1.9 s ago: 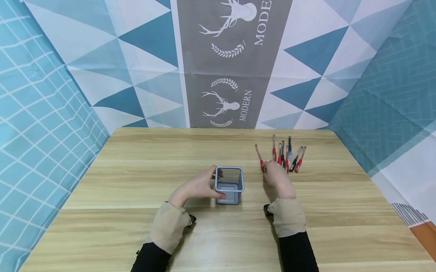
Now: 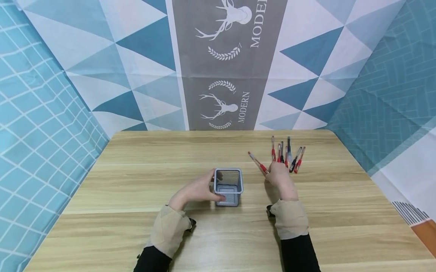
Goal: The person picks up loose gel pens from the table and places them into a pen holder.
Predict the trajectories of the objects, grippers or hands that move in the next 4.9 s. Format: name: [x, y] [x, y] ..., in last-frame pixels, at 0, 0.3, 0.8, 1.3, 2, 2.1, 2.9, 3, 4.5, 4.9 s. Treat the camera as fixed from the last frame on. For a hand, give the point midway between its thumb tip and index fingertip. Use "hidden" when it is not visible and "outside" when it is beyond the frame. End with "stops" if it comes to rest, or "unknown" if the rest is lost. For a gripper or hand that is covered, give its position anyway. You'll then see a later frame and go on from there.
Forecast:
red gel pen: [259, 164] [259, 160] [264, 155] [269, 152] [266, 154] [266, 154] [260, 150] [257, 151] [240, 173] [239, 176]
right hand: [265, 178] [267, 167] [266, 153] [268, 146] [270, 138] [269, 138] [268, 136] [263, 137] [235, 156] [234, 159]

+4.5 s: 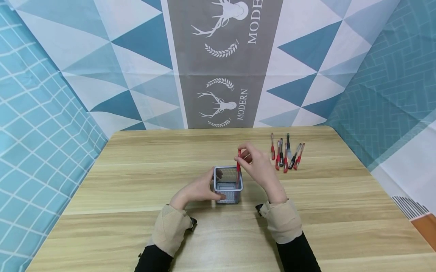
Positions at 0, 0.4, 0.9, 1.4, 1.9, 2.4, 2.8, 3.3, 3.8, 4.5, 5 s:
right hand: [233, 154] [232, 158] [232, 160] [232, 160] [232, 161] [232, 160] [236, 157] [251, 155] [273, 155] [289, 160] [292, 165]

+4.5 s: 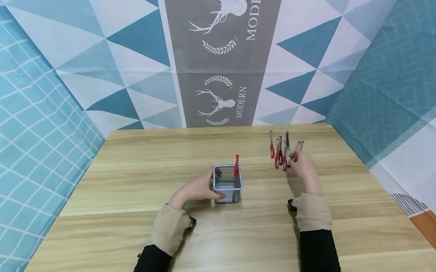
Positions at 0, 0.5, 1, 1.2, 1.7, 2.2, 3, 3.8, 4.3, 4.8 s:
red gel pen: [300, 150] [300, 150] [299, 153] [300, 153] [299, 155] [300, 158] [301, 165] [306, 157] [314, 154] [315, 146]
right hand: [288, 159] [291, 163] [290, 165] [290, 166] [290, 170] [298, 173] [303, 181] [312, 166] [317, 154] [319, 139]

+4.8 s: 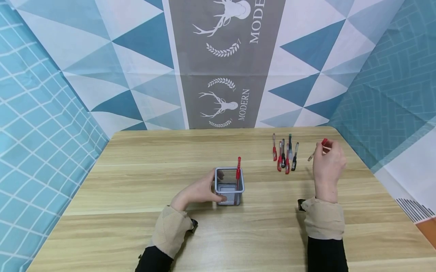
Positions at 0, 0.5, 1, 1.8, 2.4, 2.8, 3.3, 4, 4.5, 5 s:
red gel pen: [317, 150] [314, 147] [312, 146] [295, 145] [277, 147] [271, 151] [250, 160] [236, 171] [234, 176] [235, 176]
right hand: [322, 142] [324, 139] [326, 135] [310, 131] [293, 133] [285, 136] [256, 146] [233, 157] [231, 159] [231, 160]

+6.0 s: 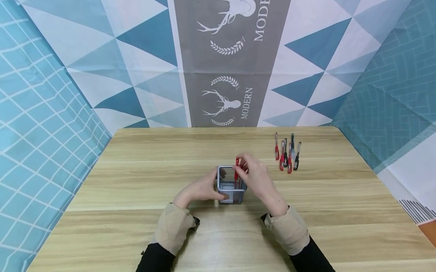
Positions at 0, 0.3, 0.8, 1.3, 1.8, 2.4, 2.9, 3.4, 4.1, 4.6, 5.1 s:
right hand: [232, 163] [233, 163] [233, 161] [232, 161] [245, 153] [269, 152] [285, 157] [284, 162] [282, 172] [285, 176] [283, 176]

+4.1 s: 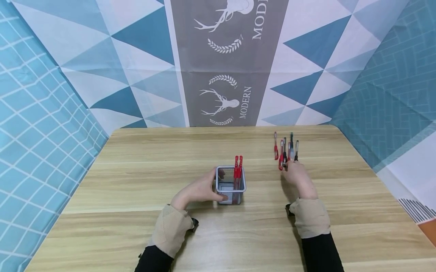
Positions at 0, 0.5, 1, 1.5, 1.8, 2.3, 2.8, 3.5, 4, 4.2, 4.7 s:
right hand: [281, 172] [285, 176] [283, 176] [285, 177] [286, 177] [288, 165] [290, 156] [295, 150] [298, 147] [299, 146] [295, 145]

